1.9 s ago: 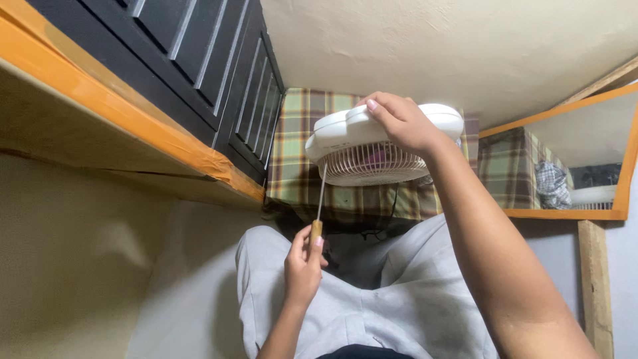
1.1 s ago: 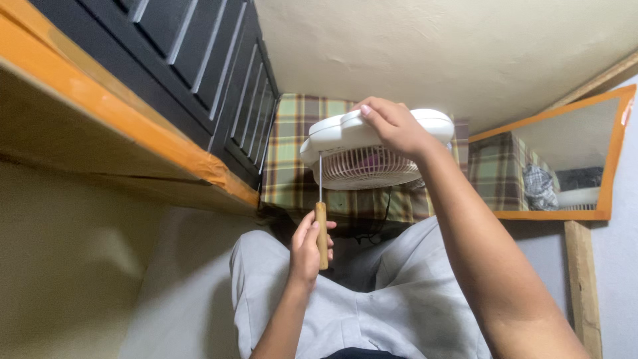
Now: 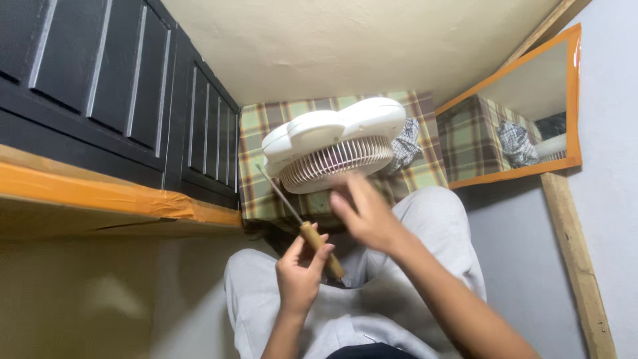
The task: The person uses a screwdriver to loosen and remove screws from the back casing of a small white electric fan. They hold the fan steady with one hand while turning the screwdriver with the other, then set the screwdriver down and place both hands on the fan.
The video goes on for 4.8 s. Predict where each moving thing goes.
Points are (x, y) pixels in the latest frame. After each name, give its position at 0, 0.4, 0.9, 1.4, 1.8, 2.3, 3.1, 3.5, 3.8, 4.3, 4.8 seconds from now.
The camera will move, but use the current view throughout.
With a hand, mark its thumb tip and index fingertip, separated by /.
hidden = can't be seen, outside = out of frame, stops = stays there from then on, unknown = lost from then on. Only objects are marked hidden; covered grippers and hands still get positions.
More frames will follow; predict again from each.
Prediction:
wooden-handled screwdriver: (304, 225) (359, 211) (385, 197) (365, 190) (359, 197) (359, 197) (374, 210) (355, 197) (347, 198) (338, 202) (394, 209)
left hand: (329, 247)/(316, 227) (378, 239)/(371, 220) (314, 121)/(311, 115) (312, 126)/(310, 120) (323, 132)/(309, 121) (331, 149)/(307, 120) (302, 129)/(307, 117) stops
right hand: (337, 201)/(333, 183) (381, 248)/(373, 230) (406, 226)/(404, 211) (373, 220)/(377, 206) (370, 214)/(362, 216) (375, 210)/(364, 214) (385, 228)/(373, 232) (368, 215)/(358, 225) (358, 218)/(354, 216) (353, 212)/(340, 214) (400, 229)/(392, 225)

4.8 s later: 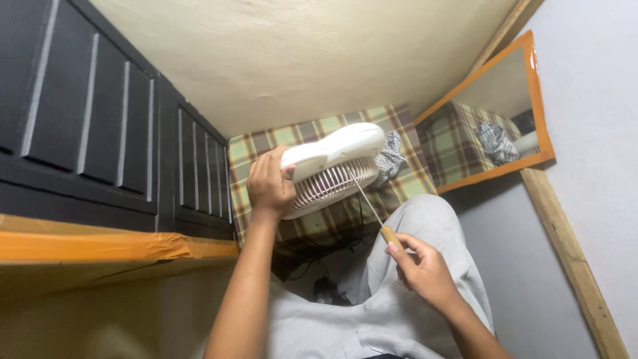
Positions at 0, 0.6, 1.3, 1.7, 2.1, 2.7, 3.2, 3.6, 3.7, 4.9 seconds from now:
wooden-handled screwdriver: (384, 227) (370, 205) (363, 210) (363, 210) (366, 211) (359, 221) (346, 219) (348, 220) (348, 219) (352, 239)
right hand: (391, 247)/(384, 242) (376, 219)/(374, 213) (373, 220)/(367, 215) (374, 221)/(363, 227) (376, 222)/(369, 229) (366, 242)/(369, 230) (360, 231)/(349, 229) (359, 233)/(352, 223) (356, 236)/(352, 224) (358, 255)/(351, 242)

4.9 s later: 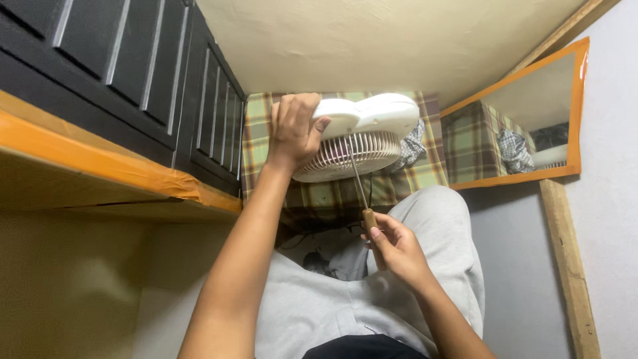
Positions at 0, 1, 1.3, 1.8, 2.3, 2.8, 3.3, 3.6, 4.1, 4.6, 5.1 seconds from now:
wooden-handled screwdriver: (368, 210) (267, 206) (264, 174) (271, 160) (274, 161) (275, 154) hidden hidden hidden hidden hidden
small white electric fan: (349, 138) (325, 141) (330, 138) (334, 130) (338, 130) (344, 128) stops
left hand: (327, 116)/(319, 101) (278, 246)/(273, 237) (271, 206)/(265, 205) (272, 186)/(268, 185) (284, 181)/(265, 174) (317, 211)/(288, 177) (329, 200)/(287, 151) stops
right hand: (370, 228)/(363, 214) (333, 144)/(344, 94) (317, 124)/(311, 91) (320, 111)/(317, 88) (329, 125)/(331, 86) (382, 200)/(413, 158) (374, 186)/(415, 129) stops

